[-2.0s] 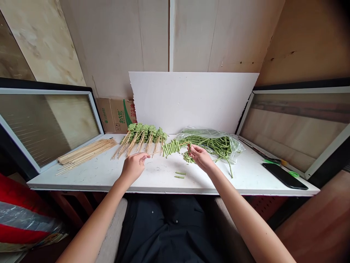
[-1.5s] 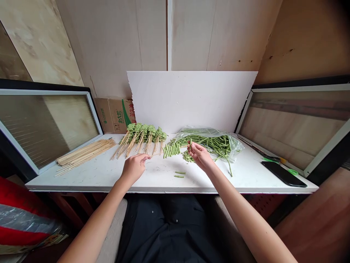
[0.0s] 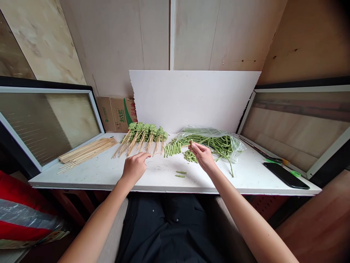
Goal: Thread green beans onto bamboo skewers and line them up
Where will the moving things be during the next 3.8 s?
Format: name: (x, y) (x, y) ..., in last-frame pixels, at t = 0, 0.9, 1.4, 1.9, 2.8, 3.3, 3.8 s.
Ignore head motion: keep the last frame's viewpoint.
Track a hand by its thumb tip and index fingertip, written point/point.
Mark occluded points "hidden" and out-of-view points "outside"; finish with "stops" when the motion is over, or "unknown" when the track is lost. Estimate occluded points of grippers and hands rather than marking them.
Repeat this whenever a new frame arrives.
short green bean piece: (191, 144) (190, 143) (183, 149) hidden hidden hidden hidden
short green bean piece: (181, 172) (181, 172) (181, 172) (180, 172) (192, 143) stops
right hand: (193, 144)/(190, 143) (191, 144)/(190, 148) (184, 148)/(184, 151) (181, 174)/(182, 172) (193, 144)/(189, 144) stops

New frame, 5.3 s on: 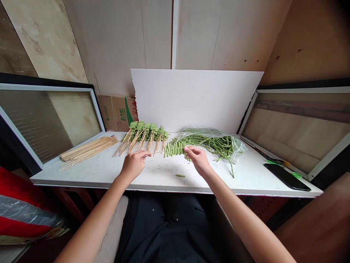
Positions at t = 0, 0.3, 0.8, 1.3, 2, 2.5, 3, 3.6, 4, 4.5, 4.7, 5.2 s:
bamboo skewer with green bean pieces: (172, 150) (169, 144) (171, 146) (173, 148) (172, 148) (172, 148) (172, 149) (178, 151) (182, 156) stops
short green bean piece: (180, 175) (180, 175) (187, 156) (194, 145) (193, 145) (192, 144) (191, 145) hidden hidden hidden hidden hidden
left hand: (144, 157)/(151, 157) (140, 154)/(147, 154) (142, 154)/(148, 155) (144, 156)/(150, 157) (143, 157)/(149, 157) (142, 156)/(150, 157) (142, 158)/(150, 157) (147, 159)/(154, 159) (153, 161)/(159, 163) (152, 163)/(159, 165) (152, 163)/(157, 168) (154, 163)/(155, 169)
right hand: (185, 148)/(184, 151) (180, 171)/(179, 168) (187, 152)/(186, 152) (195, 144)/(191, 144) (193, 144)/(191, 145) (193, 144)/(190, 145) (191, 145)/(190, 146) (180, 153)/(181, 155) (173, 158)/(174, 159) stops

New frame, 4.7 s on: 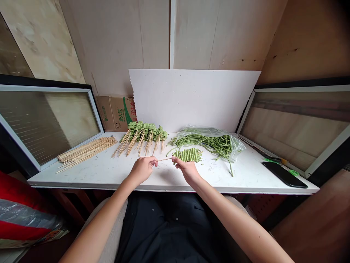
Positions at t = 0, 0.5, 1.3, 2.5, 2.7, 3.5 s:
bamboo skewer with green bean pieces: (182, 156) (181, 156) (165, 148) (146, 164) stops
left hand: (151, 163)/(156, 168) (153, 163)/(154, 169) (139, 158)/(143, 156) (127, 167)/(126, 169) (136, 161)/(137, 164) (171, 171)/(173, 174)
right hand: (172, 158)/(174, 160) (171, 159)/(174, 161) (171, 164)/(170, 162) (207, 139)/(205, 137) (205, 132)/(205, 129) (200, 134)/(198, 128)

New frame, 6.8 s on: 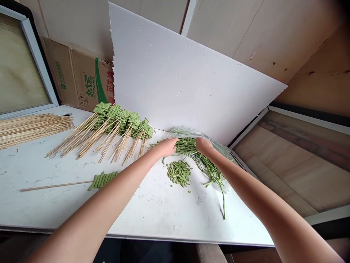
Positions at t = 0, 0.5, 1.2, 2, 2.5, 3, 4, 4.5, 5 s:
long green bean: hidden (208, 130) (196, 115) (201, 85) (185, 147) (117, 196) (99, 200) (96, 205) (90, 208)
left hand: (177, 148)/(180, 140) (180, 151)/(182, 141) (180, 152)/(182, 141) (172, 141)/(171, 148) (107, 149)/(106, 161) (126, 176)/(131, 166) (138, 194)/(142, 193) (154, 213)/(152, 197) (149, 211)/(148, 211)
right hand: (196, 145)/(196, 145) (202, 127)/(203, 135) (196, 82)/(191, 97) unknown

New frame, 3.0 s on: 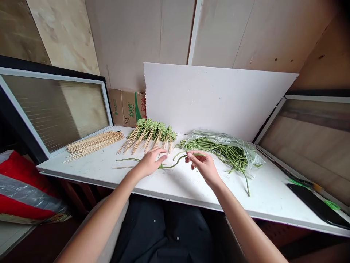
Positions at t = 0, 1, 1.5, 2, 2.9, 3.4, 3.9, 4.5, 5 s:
long green bean: (164, 167) (157, 163) (156, 166) (154, 166) (152, 165) (154, 165) (153, 166) (151, 166) (148, 165)
left hand: (166, 155)/(168, 153) (176, 161)/(178, 165) (187, 169)/(184, 166) (184, 167)/(183, 173) (179, 165)/(184, 162) (183, 169)/(183, 166) (185, 171)/(182, 167) (185, 172)/(184, 171) (183, 170)/(182, 175)
right hand: (188, 154)/(187, 155) (197, 160)/(194, 158) (186, 167)/(181, 167) (187, 169)/(183, 168) (202, 158)/(201, 157) (204, 155)/(200, 154) (187, 168)/(186, 166) (189, 171)/(180, 170) (188, 167)/(186, 169)

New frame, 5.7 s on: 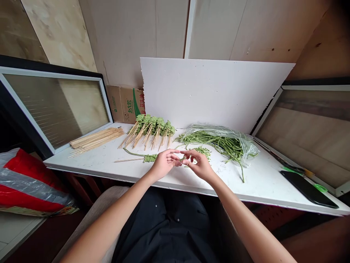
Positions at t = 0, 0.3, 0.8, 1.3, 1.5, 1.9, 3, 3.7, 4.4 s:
long green bean: (149, 156) (151, 157) (146, 160) (143, 159) (143, 159) (145, 160) (142, 161) (142, 161) (145, 164)
left hand: (183, 162)/(180, 152) (181, 161)/(179, 158) (182, 162)/(182, 161) (179, 162)/(180, 168) (179, 158)/(180, 161) (177, 158)/(181, 155) (172, 163)/(176, 155) (173, 164)/(177, 169) (171, 161)/(176, 158)
right hand: (182, 159)/(180, 153) (186, 154)/(186, 154) (182, 159)/(181, 160) (181, 160)/(182, 163) (184, 156)/(184, 156) (186, 161)/(185, 162) (177, 162)/(175, 161) (176, 163)/(177, 165) (186, 160)/(185, 164)

